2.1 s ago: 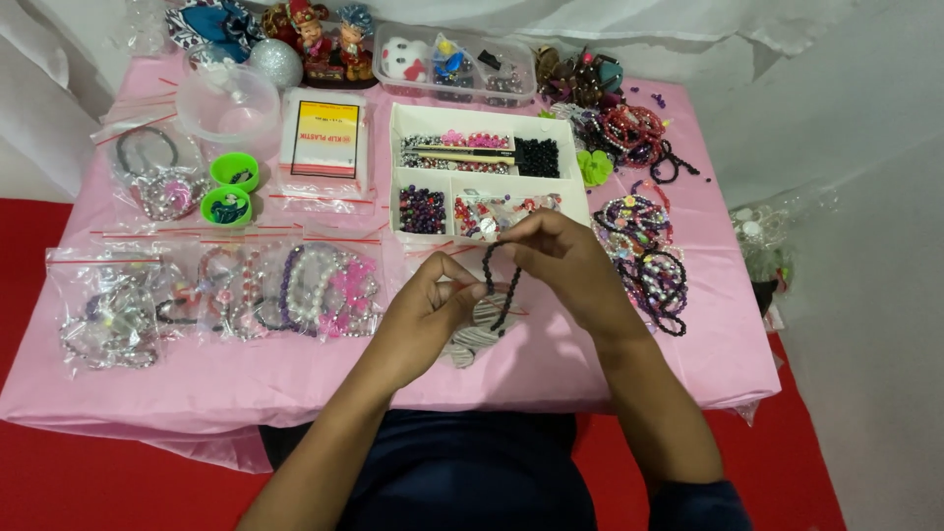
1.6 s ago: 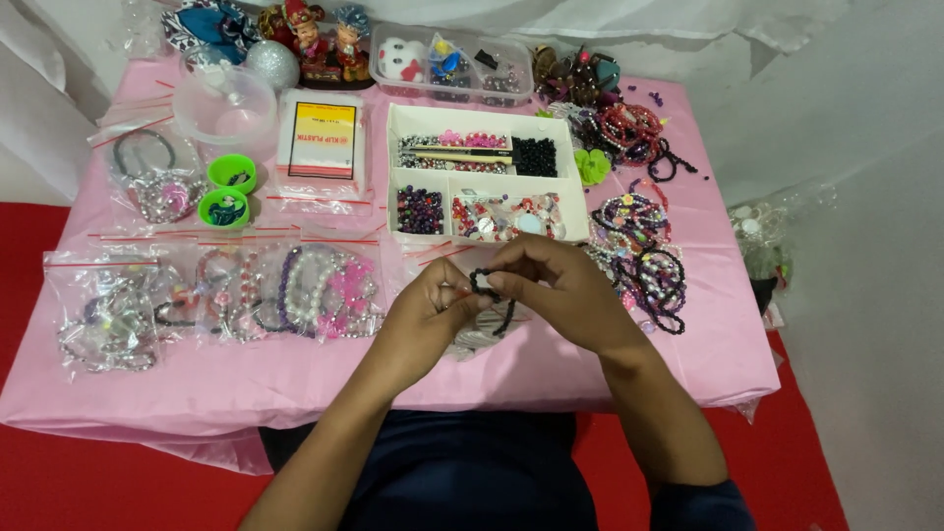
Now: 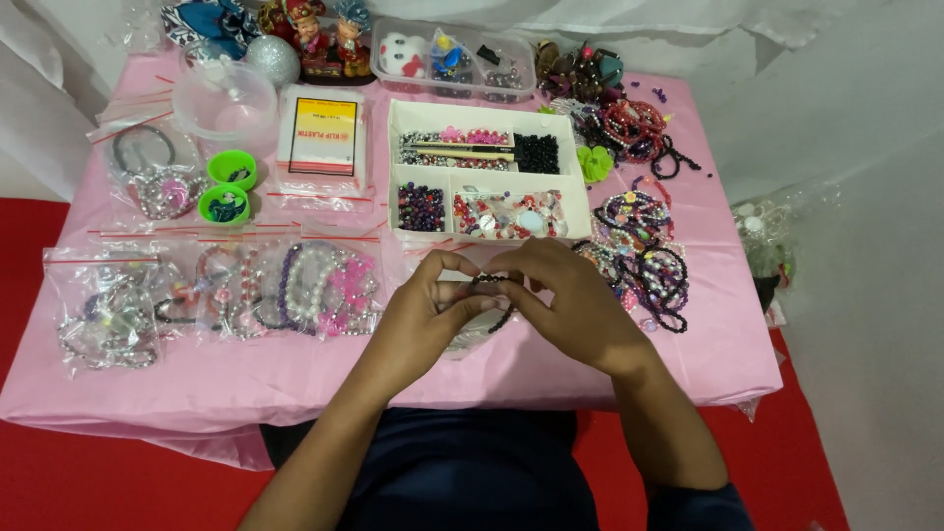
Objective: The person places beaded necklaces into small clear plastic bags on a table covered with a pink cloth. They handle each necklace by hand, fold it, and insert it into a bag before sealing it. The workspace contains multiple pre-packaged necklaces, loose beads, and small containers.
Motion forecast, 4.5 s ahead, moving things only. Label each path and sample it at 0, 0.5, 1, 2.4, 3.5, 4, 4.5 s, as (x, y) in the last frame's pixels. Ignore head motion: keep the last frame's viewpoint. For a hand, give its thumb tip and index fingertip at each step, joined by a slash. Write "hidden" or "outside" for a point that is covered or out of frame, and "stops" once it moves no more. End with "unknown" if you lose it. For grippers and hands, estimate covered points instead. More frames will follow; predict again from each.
black bead necklace with striped pendant: (481, 320) (481, 326) (470, 314) (485, 293) (481, 292) (488, 300) (487, 296)
clear zip bag with red seal: (478, 326) (476, 327) (468, 314) (488, 287) (486, 284) (498, 290) (496, 290)
left hand: (495, 303)/(484, 274) (495, 303)/(486, 274) (473, 281)/(468, 262) (485, 313)/(475, 289) (435, 275)/(440, 277) (438, 282)/(434, 264) (463, 311)/(465, 282)
right hand: (501, 285)/(483, 269) (492, 288)/(478, 296) (490, 290)/(483, 285) (529, 267)/(522, 244) (524, 288)/(509, 279) (546, 290)/(530, 277) (522, 318)/(514, 280)

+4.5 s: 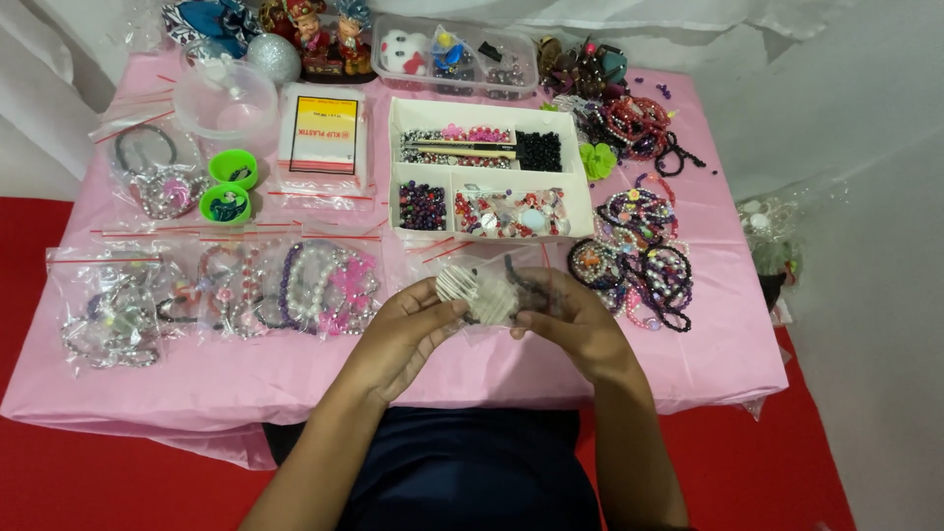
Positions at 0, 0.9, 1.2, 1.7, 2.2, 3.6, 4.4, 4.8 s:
black bead necklace with striped pendant: (488, 295) (474, 292) (471, 294) (462, 284) (480, 298) (467, 300) (475, 311) (470, 306)
clear zip bag with red seal: (497, 289) (485, 293) (481, 298) (469, 288) (484, 298) (478, 300) (487, 313) (482, 307)
left hand: (464, 310)/(466, 281) (480, 302)/(470, 273) (484, 308)/(468, 277) (463, 294)/(448, 269) (467, 299)/(461, 279) (471, 309)/(452, 267) (484, 315)/(472, 281) (459, 318)/(453, 277)
right hand: (523, 317)/(516, 278) (507, 320)/(505, 296) (491, 319)/(494, 285) (513, 304)/(504, 279) (550, 275)/(514, 278) (536, 322)/(530, 310) (527, 313)/(517, 299) (511, 310)/(500, 295)

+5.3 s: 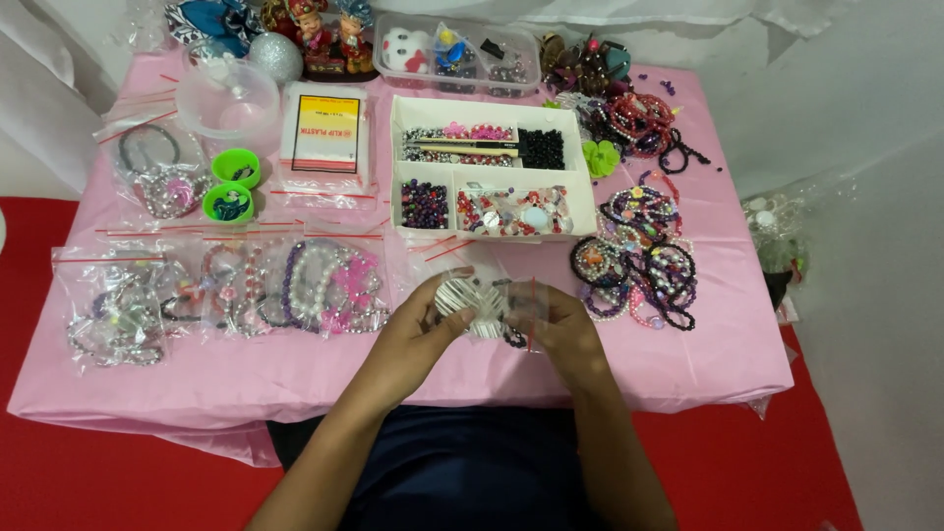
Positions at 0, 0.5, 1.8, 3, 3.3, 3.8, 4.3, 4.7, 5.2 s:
black bead necklace with striped pendant: (476, 305) (489, 308) (490, 340) (495, 320) (483, 334) (479, 336) (474, 336) stops
clear zip bag with red seal: (488, 307) (496, 310) (490, 330) (497, 307) (483, 323) (481, 326) (474, 327) stops
left hand: (461, 316)/(460, 280) (456, 314)/(448, 314) (470, 317)/(477, 294) (460, 330)/(458, 325) (460, 294)/(463, 285) (459, 285)/(461, 282) (460, 287)/(459, 280) (455, 286)/(454, 282) (443, 285)/(443, 279)
right hand: (501, 318)/(505, 296) (511, 307)/(510, 295) (538, 310)/(525, 293) (536, 264)/(529, 266) (507, 287)/(498, 299) (491, 287)/(486, 256) (466, 289)/(467, 290) (481, 291)/(489, 298) (504, 301)/(505, 303)

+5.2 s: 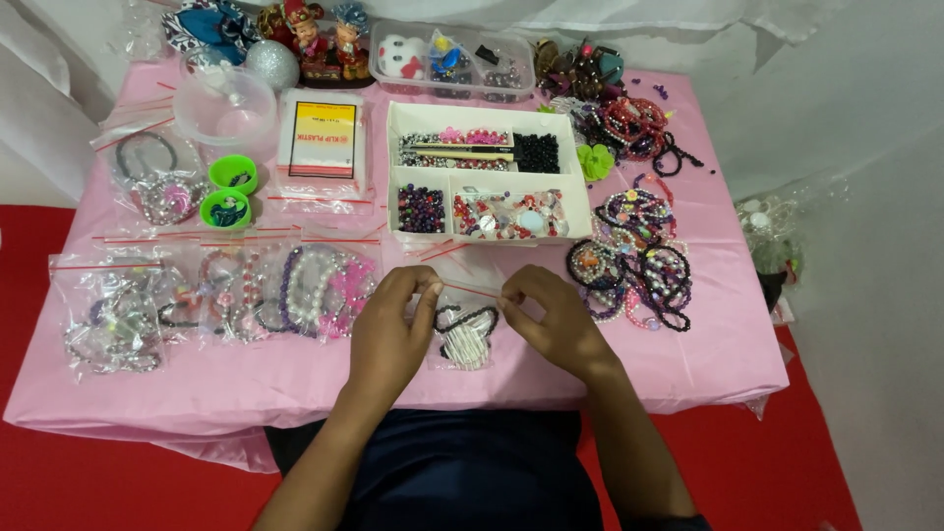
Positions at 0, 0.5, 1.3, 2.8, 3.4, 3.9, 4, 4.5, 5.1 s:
black bead necklace with striped pendant: (466, 338) (468, 338) (475, 308) (444, 309) (226, 297) (165, 311) (157, 313) (182, 313) (182, 313)
clear zip bag with red seal: (468, 326) (471, 326) (487, 293) (449, 299) (230, 287) (168, 298) (161, 300) (186, 303) (186, 303)
left hand: (439, 289)/(438, 283) (438, 289)/(439, 282) (462, 309)/(457, 303) (424, 333)/(409, 314) (197, 326)/(178, 330) (162, 353)/(87, 346) (163, 353)/(109, 339) (280, 326)/(256, 303) (459, 331)/(468, 316)
right hand: (499, 303)/(500, 306) (512, 298)/(509, 304) (537, 295)/(519, 279) (485, 297)/(478, 304) (267, 262)/(275, 253) (218, 265)/(217, 244) (205, 255)/(208, 240) (472, 294)/(472, 281) (481, 309)/(477, 306)

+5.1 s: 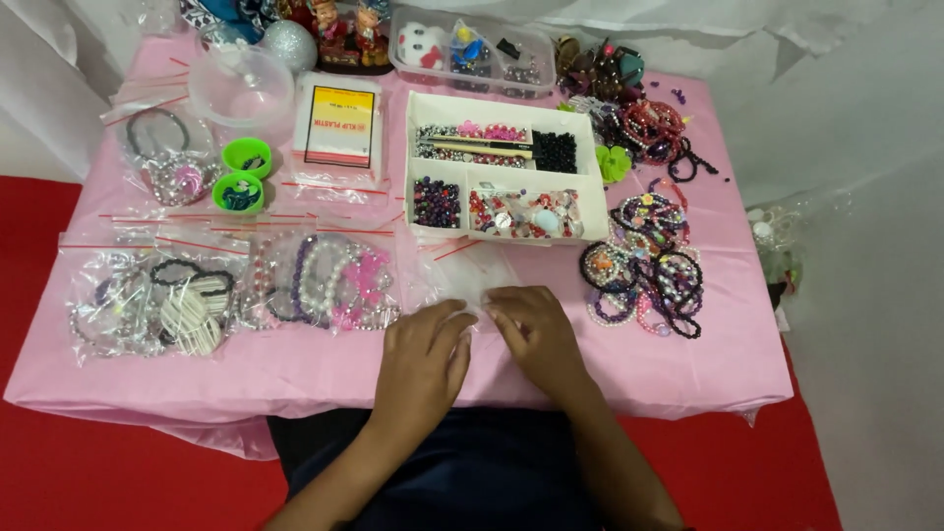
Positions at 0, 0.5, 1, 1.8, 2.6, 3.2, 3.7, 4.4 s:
clear zip bag with red seal: (475, 280) (505, 284) (470, 296) (585, 325) (507, 272) (505, 274) (515, 284) (500, 323)
left hand: (468, 333)/(478, 318) (465, 331)/(470, 305) (447, 312)/(443, 282) (420, 306)/(436, 299) (436, 286)/(447, 255) (479, 306)/(450, 264) (483, 320)/(487, 287) (461, 306)/(458, 294)
right hand: (489, 310)/(484, 307) (548, 264)/(535, 279) (497, 318)/(498, 320) (592, 255)/(597, 256) (491, 225)/(491, 223) (491, 228)/(489, 231) (485, 232)/(497, 216) (537, 301)/(536, 284)

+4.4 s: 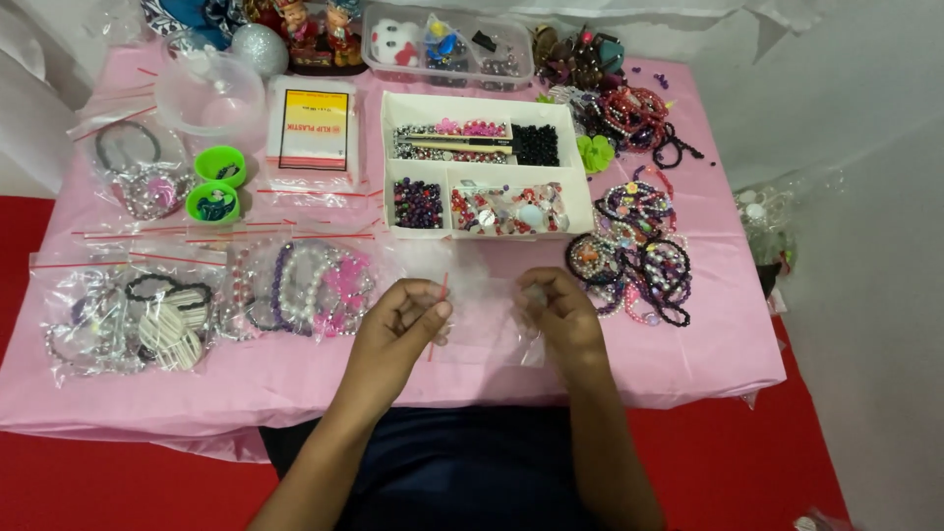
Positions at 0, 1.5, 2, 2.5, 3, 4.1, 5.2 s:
clear zip bag with red seal: (487, 323) (461, 327) (453, 330) (458, 337) (463, 369) (461, 371) (459, 357)
left hand: (446, 307)/(443, 296) (447, 325)/(449, 319) (471, 340)/(455, 302) (450, 324)/(451, 328) (461, 338)/(454, 343) (471, 353)/(463, 356) (435, 350)/(427, 346)
right hand: (524, 299)/(523, 282) (452, 350)/(445, 333) (457, 349)/(461, 310) (472, 339)/(471, 321) (459, 354)/(455, 366) (472, 349)/(465, 352) (497, 363)/(469, 359)

